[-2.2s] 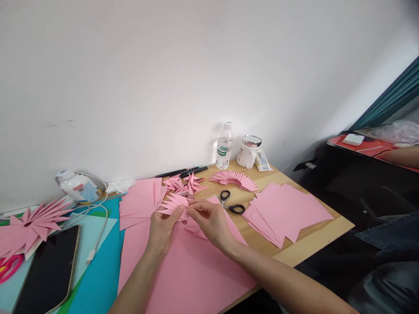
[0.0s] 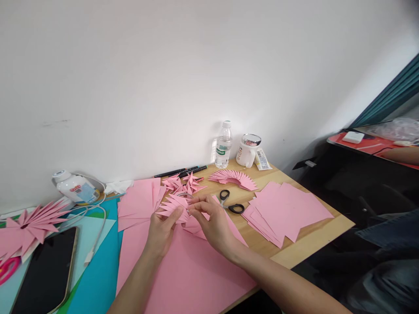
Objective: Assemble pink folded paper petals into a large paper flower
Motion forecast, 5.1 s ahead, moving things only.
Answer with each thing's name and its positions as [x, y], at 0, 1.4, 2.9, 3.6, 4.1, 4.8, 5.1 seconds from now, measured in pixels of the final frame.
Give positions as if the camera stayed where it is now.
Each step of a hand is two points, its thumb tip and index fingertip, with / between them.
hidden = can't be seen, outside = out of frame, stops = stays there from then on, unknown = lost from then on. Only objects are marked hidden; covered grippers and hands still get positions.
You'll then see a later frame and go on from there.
left hand: [186, 206]/[183, 211] [192, 212]/[191, 200] [192, 211]/[186, 209] [192, 214]/[188, 209] [190, 210]/[185, 211] [186, 206]/[184, 211] [187, 207]/[185, 210]
right hand: [191, 209]/[187, 214] [195, 212]/[195, 220] [195, 211]/[195, 218] [197, 215]/[192, 223] [189, 215]/[190, 217] [189, 209]/[190, 215] [188, 207]/[190, 206]

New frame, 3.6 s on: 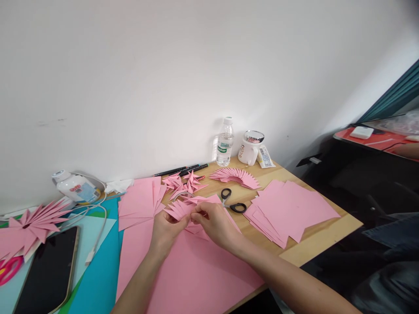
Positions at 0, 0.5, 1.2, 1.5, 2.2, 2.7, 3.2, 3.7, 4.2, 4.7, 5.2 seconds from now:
left hand: [192, 215]/[188, 209] [190, 211]/[185, 211] [186, 206]/[184, 211] [187, 207]/[185, 211] [187, 211]/[183, 207] [189, 212]/[183, 207] [187, 205]/[185, 205] stops
right hand: [197, 215]/[193, 223] [189, 215]/[190, 217] [189, 209]/[190, 215] [189, 208]/[190, 206] [189, 208]/[189, 211] [189, 210]/[190, 213] [192, 209]/[190, 215] [195, 211]/[193, 219] [195, 213]/[194, 220] [196, 210]/[201, 220] [195, 209]/[192, 214]

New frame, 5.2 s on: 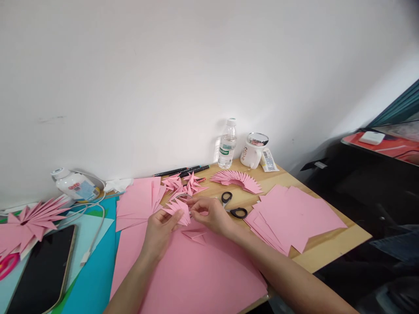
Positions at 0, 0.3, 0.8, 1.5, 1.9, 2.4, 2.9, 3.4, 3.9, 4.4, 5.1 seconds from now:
pink paper petal cluster on wire ring: [178, 209] [176, 207] [177, 207] [177, 207] [170, 205] [170, 205] [172, 207] [175, 208] [179, 211] stops
folded pink paper petal: hidden hidden hidden hidden hidden [196, 187] [194, 192] [195, 196] [195, 197] [195, 194] [193, 193]
left hand: [185, 210]/[183, 205] [180, 207]/[180, 204] [182, 208]/[180, 206] [182, 208]/[181, 208] [172, 203]/[169, 206] [175, 206]/[173, 210] [176, 205]/[176, 211] [177, 206]/[178, 209] [184, 210]/[187, 208] [185, 210]/[188, 206] [184, 210]/[187, 203]
right hand: [194, 213]/[190, 218] [191, 213]/[190, 217] [192, 212]/[192, 216] [192, 211]/[193, 216] [206, 190]/[214, 204] [200, 194]/[199, 195] [201, 194]/[198, 191] [198, 199]/[197, 200] [197, 195]/[196, 202] [197, 198]/[196, 196] [195, 200]/[193, 197]

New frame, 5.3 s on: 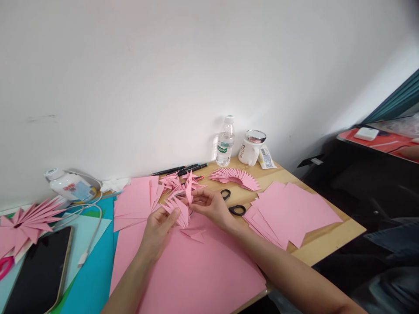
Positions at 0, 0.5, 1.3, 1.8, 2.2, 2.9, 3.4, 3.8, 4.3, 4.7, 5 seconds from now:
folded pink paper petal: [189, 189] [192, 190] [189, 190] [187, 194] [185, 199] [186, 200] [188, 199] stops
left hand: [181, 208]/[186, 200] [192, 218]/[193, 207] [181, 207]/[183, 203] [177, 204]/[176, 203] [177, 205]/[177, 200] [177, 206]/[175, 201] [176, 204]/[175, 204] [176, 204]/[179, 203] [178, 204]/[181, 202] [175, 204]/[176, 203] [177, 205]/[177, 200]
right hand: [189, 208]/[191, 196] [190, 205]/[192, 197] [192, 199]/[189, 197] [189, 204]/[188, 200] [186, 210]/[188, 203] [185, 213]/[189, 206] [188, 209]/[191, 202] [186, 210]/[188, 206] [187, 207]/[190, 204] [193, 200]/[188, 199] [193, 201]/[189, 200]

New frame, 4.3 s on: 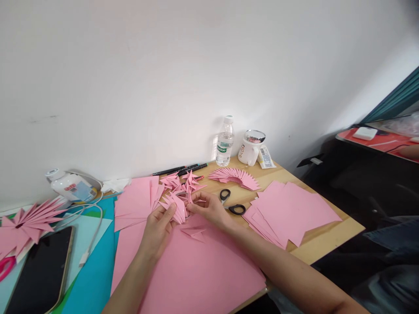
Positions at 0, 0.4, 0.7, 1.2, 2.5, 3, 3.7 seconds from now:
folded pink paper petal: [189, 196] [191, 194] [189, 196] [188, 198] [184, 203] stops
right hand: [188, 207]/[190, 204] [193, 200]/[188, 199] [193, 201]/[189, 200] [191, 204]/[189, 203] [187, 208]/[186, 207] stops

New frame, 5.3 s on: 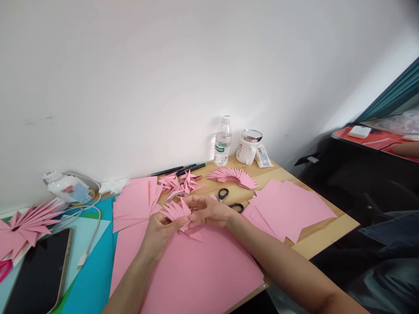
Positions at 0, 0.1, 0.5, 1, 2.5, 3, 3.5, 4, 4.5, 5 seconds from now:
pink paper petal cluster on wire ring: [176, 212] [172, 211] [166, 207] [165, 209] [167, 205] [168, 208] [170, 211] stops
folded pink paper petal: hidden hidden hidden [196, 188] [194, 195] [198, 204] [200, 207] [200, 211] stops
left hand: [189, 219]/[184, 216] [184, 214]/[178, 219] [170, 207]/[165, 209] [169, 209]/[167, 207] [172, 205]/[168, 209] [172, 204]/[169, 197] [176, 206]/[177, 206] [179, 208]/[177, 208] stops
right hand: [194, 220]/[183, 207] [194, 209]/[185, 198] [203, 196]/[189, 194] [199, 196]/[192, 195] [189, 199]/[184, 202] [185, 207]/[192, 208] [184, 216]/[184, 214] [186, 217]/[183, 216] [186, 219]/[187, 218] [187, 214]/[184, 218]

